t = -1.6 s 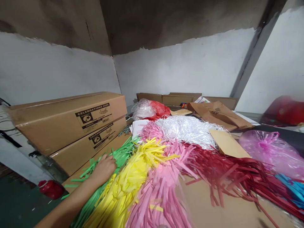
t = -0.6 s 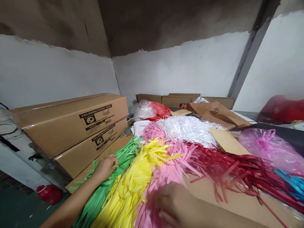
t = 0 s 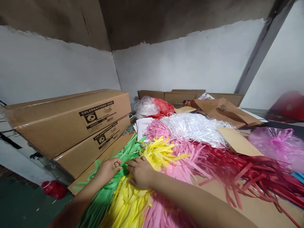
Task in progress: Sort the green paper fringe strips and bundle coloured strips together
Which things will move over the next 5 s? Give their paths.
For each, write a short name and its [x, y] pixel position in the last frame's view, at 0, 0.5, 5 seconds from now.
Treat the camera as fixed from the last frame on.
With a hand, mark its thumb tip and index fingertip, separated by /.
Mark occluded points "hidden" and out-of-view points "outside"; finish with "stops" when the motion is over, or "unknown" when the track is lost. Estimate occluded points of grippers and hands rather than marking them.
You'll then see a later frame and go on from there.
green paper fringe sheet: hidden [118, 173] outside
right hand: [127, 182]/[127, 171] [128, 182]/[128, 173] outside

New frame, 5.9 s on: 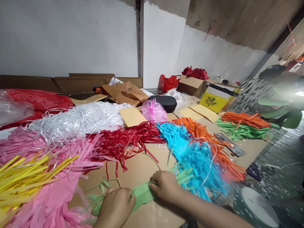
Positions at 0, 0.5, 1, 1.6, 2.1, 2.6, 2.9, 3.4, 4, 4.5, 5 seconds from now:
green paper fringe sheet: [142, 194] [145, 192] [143, 191] [141, 190] [141, 189] [145, 188] [141, 187] [140, 187] [142, 188] stops
left hand: [130, 194]/[129, 205] [138, 209]/[139, 205] [131, 201]/[132, 203] [129, 197]/[129, 204] [127, 189]/[127, 197] [140, 195]/[137, 194] [138, 195]/[138, 195] [136, 192]/[138, 193] [131, 194]/[130, 198] [129, 186]/[129, 192] [140, 190]/[139, 193]
right hand: [151, 185]/[153, 186] [156, 192]/[160, 196] [156, 192]/[155, 191] [153, 187]/[155, 187] [153, 182]/[156, 181] [153, 184]/[154, 183] [151, 186]/[153, 184] [143, 189]/[145, 184] [153, 184]/[154, 182] [154, 182]/[155, 181] [148, 181]/[151, 181]

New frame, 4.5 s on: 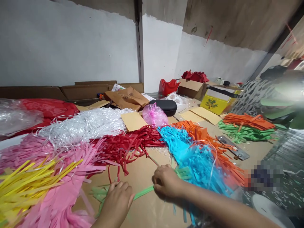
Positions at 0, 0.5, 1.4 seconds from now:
left hand: [130, 191]/[130, 196] [141, 195]/[140, 197] [133, 198]/[132, 204]
right hand: [155, 187]/[156, 185] [149, 186]/[152, 186] [155, 189]/[156, 188]

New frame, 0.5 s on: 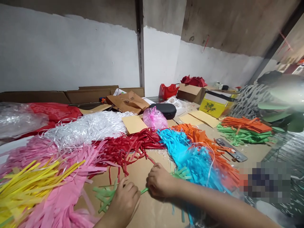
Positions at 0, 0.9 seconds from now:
left hand: [141, 194]/[140, 196] [133, 197]/[132, 203]
right hand: [148, 186]/[152, 186] [155, 189]/[156, 188]

